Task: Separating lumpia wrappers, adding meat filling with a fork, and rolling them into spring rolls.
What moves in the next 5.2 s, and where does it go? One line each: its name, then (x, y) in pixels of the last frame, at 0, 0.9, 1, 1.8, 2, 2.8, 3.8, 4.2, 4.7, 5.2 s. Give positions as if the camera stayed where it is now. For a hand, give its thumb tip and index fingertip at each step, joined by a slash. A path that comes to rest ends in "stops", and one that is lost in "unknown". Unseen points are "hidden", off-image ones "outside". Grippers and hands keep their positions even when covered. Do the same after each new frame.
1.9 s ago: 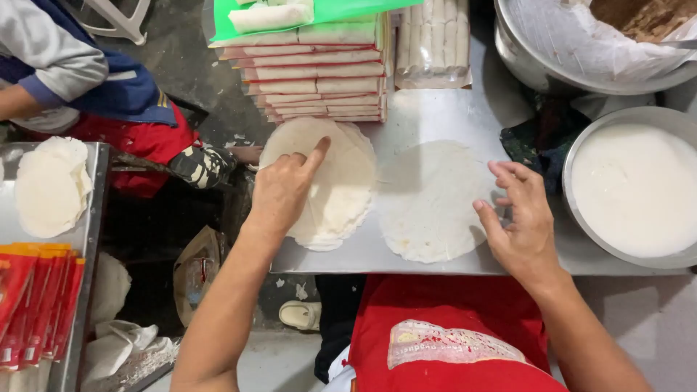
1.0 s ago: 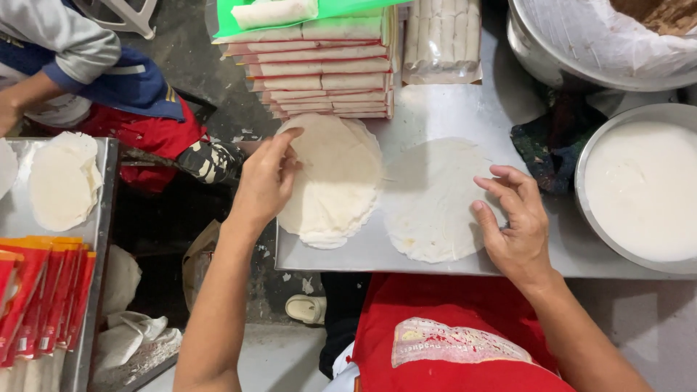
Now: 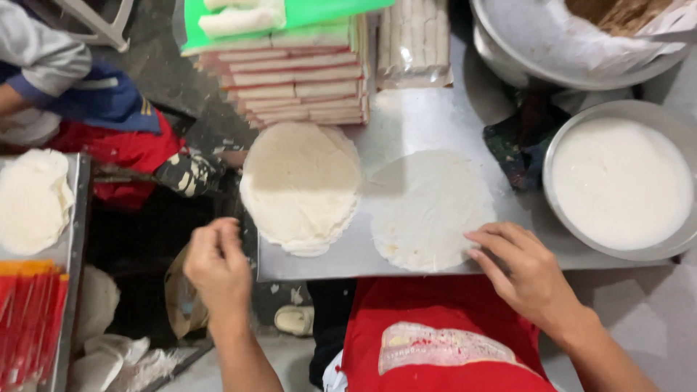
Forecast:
metal fork: (667, 38) (667, 38) (667, 38) (667, 38) (667, 38) (667, 38) (667, 38) (667, 38) (667, 38) (681, 7)
left hand: (223, 227)/(234, 230) (392, 276)/(404, 297) (413, 287)/(423, 289) (422, 301)/(436, 298) (411, 304)/(416, 295) (249, 281)/(264, 287) (434, 271)/(424, 263) (429, 261)/(423, 256) (420, 259)/(420, 261) (429, 268)/(422, 263)
right hand: (474, 253)/(468, 235) (539, 219)/(561, 195) (539, 219)/(562, 195) (538, 218)/(560, 196) (538, 218)/(562, 196) (560, 223)/(583, 193) (411, 204)/(426, 158) (412, 194)/(427, 150) (473, 169)/(479, 136) outside

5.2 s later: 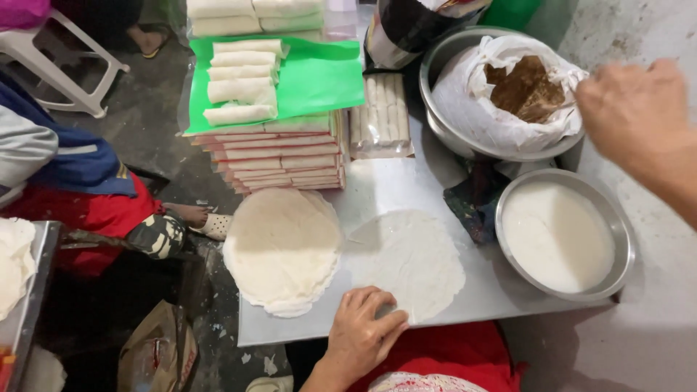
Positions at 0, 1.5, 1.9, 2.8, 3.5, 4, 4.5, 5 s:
lumpia wrapper (spring roll): (405, 265) (407, 264) (407, 267) (400, 268) (412, 248) (404, 253) (405, 249) (404, 245)
metal fork: (573, 103) (440, 293) (468, 287) (436, 264) (571, 121) stops
left hand: (408, 321)/(401, 317) (406, 297)/(406, 298) (405, 322)/(398, 320) (403, 321)/(397, 322) (399, 247)/(392, 250) (409, 290)/(411, 287) (417, 282)/(413, 274) (410, 270)/(424, 267)
right hand: (597, 97)/(606, 110) (477, 303)/(441, 290) (510, 305)/(481, 286) (475, 283)/(446, 266) (484, 169)/(477, 175) (417, 290)/(415, 290) (422, 269)/(420, 275) (438, 268)/(427, 266)

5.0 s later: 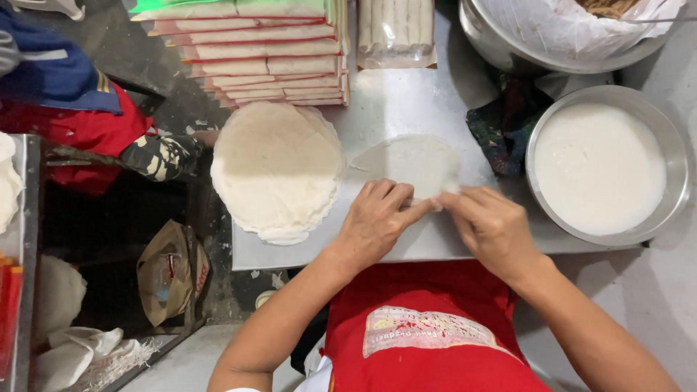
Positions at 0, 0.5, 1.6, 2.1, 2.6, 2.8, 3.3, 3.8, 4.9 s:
lumpia wrapper (spring roll): (412, 176) (396, 177) (411, 167) (409, 168) (408, 163) (411, 159) (412, 152) (411, 141) outside
left hand: (416, 205)/(432, 202) (374, 205)/(384, 205) (410, 198)/(404, 194) (402, 171)/(393, 180) (392, 171)/(392, 171) (391, 160)/(391, 166) (392, 156)/(392, 158) (395, 145)/(393, 141) outside
right hand: (448, 204)/(436, 201) (416, 206)/(394, 206) (415, 192)/(416, 191) (415, 184)/(415, 181) (423, 176)/(419, 170) (426, 162)/(421, 162) (426, 159)/(422, 152) (432, 143)/(423, 141) outside

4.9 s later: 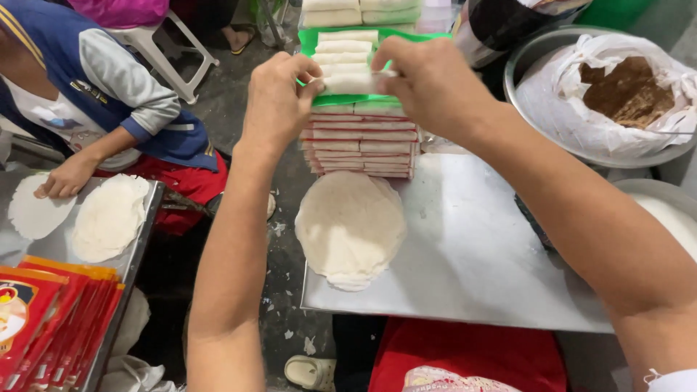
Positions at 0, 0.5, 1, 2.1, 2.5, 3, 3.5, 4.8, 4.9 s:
lumpia wrapper (spring roll): (348, 83) (330, 102) (338, 101) stops
thin round lumpia wrapper: hidden hidden hidden (365, 232) (459, 227) (458, 258) (445, 262) (485, 232) (484, 240)
left hand: (319, 86)/(318, 79) (312, 83)/(315, 89) (317, 101)/(324, 89) (342, 270)/(370, 265) (438, 226)/(446, 209) (437, 261)/(430, 223) (435, 234)/(431, 232) (327, 230)/(317, 220) (315, 239)/(311, 231)
right hand: (378, 80)/(380, 72) (353, 96)/(348, 103) (367, 98)/(353, 84) (390, 244)/(387, 250) (470, 249)/(458, 244) (462, 248)/(465, 225) (485, 252)/(479, 241) (527, 217)/(554, 175) (518, 227)/(535, 190)

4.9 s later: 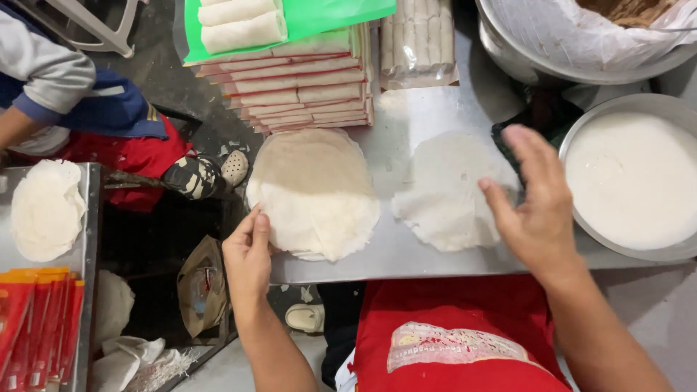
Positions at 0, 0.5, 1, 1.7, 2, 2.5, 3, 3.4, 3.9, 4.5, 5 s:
thin round lumpia wrapper: hidden (303, 192) (299, 200) (306, 216) (351, 189) (375, 195) (368, 205) (375, 200) stops
left hand: (263, 216)/(261, 204) (266, 231)/(265, 212) (275, 230)/(276, 217) (297, 209)/(294, 208) (341, 189)/(338, 184) (325, 228)/(326, 220) (316, 216)/(311, 201) (336, 210)/(324, 186) (346, 216)/(323, 185) (356, 222)/(328, 184) (343, 216)/(331, 187)
right hand: (488, 178)/(508, 133) (290, 240)/(285, 225) (305, 225)/(303, 226) (339, 258)/(338, 243) (363, 243)/(368, 242) (357, 232)/(355, 232) (361, 224)/(353, 220) (350, 211)/(351, 196) (359, 214)/(357, 202) (355, 217)/(352, 201) (356, 212)/(359, 183)

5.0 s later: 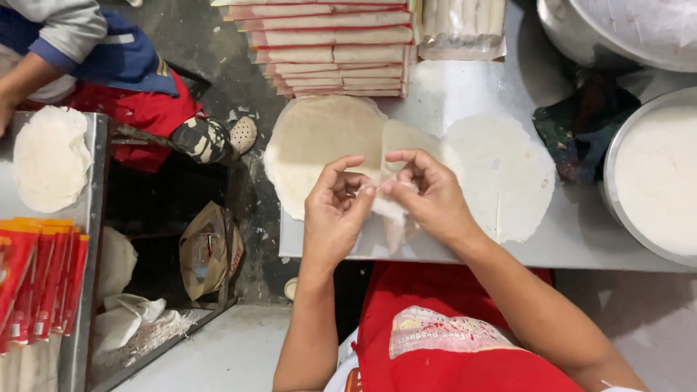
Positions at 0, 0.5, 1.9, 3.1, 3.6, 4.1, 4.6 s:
thin round lumpia wrapper: (405, 174) (396, 187) (420, 222) (540, 170) (495, 184) stops
thin round lumpia wrapper: hidden (369, 183) (390, 222) (321, 164) (339, 161) (331, 167) (331, 167)
left hand: (370, 191)/(361, 159) (359, 180)/(363, 165) (392, 185)/(393, 164) (284, 124)/(295, 134) (265, 167)/(260, 147) (434, 194)/(436, 189) (484, 277)/(471, 239)
right hand: (384, 188)/(389, 158) (403, 172)/(398, 175) (404, 205)/(413, 170) (551, 156)/(540, 141) (372, 146)/(366, 118) (637, 185)/(663, 153) (616, 208)/(639, 158)

